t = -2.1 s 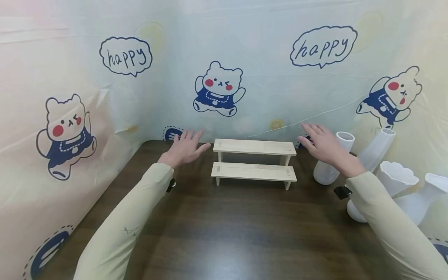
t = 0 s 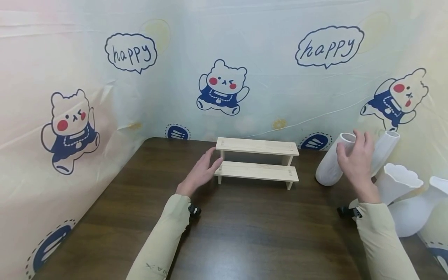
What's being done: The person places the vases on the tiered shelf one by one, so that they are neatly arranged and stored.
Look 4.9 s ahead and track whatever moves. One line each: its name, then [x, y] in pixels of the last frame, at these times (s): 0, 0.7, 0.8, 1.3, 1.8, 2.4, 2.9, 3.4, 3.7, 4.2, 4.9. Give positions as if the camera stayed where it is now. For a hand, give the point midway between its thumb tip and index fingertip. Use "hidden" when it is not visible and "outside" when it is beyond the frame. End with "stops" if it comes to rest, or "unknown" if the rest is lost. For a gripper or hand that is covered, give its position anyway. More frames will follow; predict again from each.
white tapered vase with round rim: [333, 162] [334, 161] [335, 161] [334, 161] [335, 161] [331, 158] [329, 153] [322, 153] [318, 153] [305, 151] [283, 148]
left hand: [212, 153] [214, 161] stops
right hand: [342, 135] [344, 140] [344, 140] [341, 141] [340, 140] [336, 138] [333, 132] [326, 132] [321, 131] [308, 130] [285, 128]

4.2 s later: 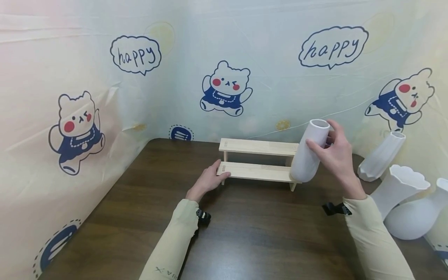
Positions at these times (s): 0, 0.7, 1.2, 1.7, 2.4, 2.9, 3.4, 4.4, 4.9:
white tapered vase with round rim: [309, 152] [287, 149] [274, 149] [263, 148] [250, 147] [244, 147] stops
right hand: [312, 130] [288, 129] [272, 127] [261, 126] [246, 126] [240, 125] [237, 126] [259, 136] [278, 147]

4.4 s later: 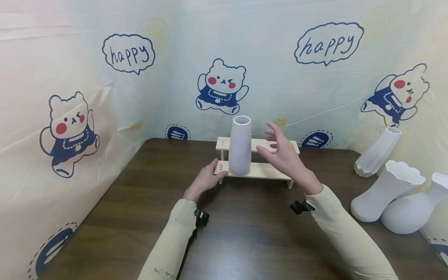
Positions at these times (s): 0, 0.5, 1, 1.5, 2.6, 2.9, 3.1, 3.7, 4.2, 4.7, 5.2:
white vase with scalloped rim: [383, 191] [383, 191] [383, 191] [383, 191] [383, 191] [383, 191] [380, 195] [377, 194] [374, 193] [365, 190] [353, 182]
right hand: [255, 134] [275, 145] [300, 152] [327, 155] [394, 158] [395, 160] [394, 163] [388, 168] [380, 169] [370, 166] [358, 157]

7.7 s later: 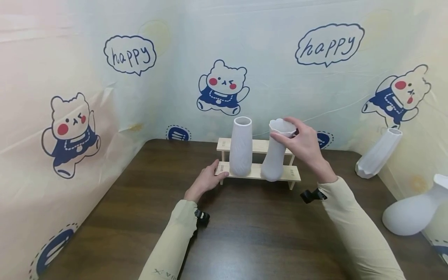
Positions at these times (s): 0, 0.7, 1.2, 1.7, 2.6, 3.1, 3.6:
white vase with scalloped rim: [276, 151] [266, 147] stops
right hand: [272, 127] [260, 123] [258, 122] [269, 126] [301, 144] [337, 149] [372, 153]

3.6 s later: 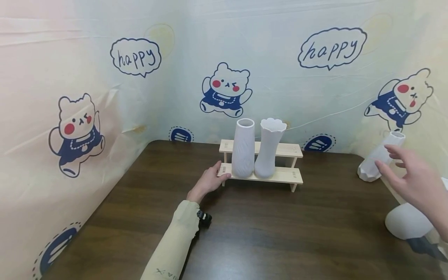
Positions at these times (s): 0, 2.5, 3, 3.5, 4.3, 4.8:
white bulbous narrow-necked vase: [410, 220] hidden [412, 206] [397, 193] [364, 175] [347, 162]

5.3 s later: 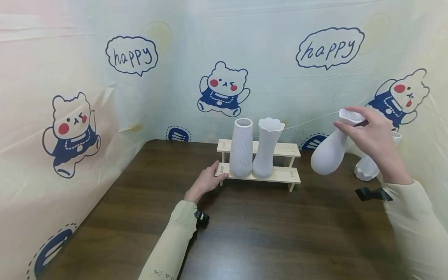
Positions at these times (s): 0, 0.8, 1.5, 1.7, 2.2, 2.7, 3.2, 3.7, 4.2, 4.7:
white bulbous narrow-necked vase: [333, 147] [307, 133] [287, 126] [281, 122] [265, 115] [253, 115] [242, 113] [234, 122] stops
right hand: [335, 116] [306, 101] [282, 95] [276, 93] [258, 91] [245, 89] [234, 90] [225, 92] stops

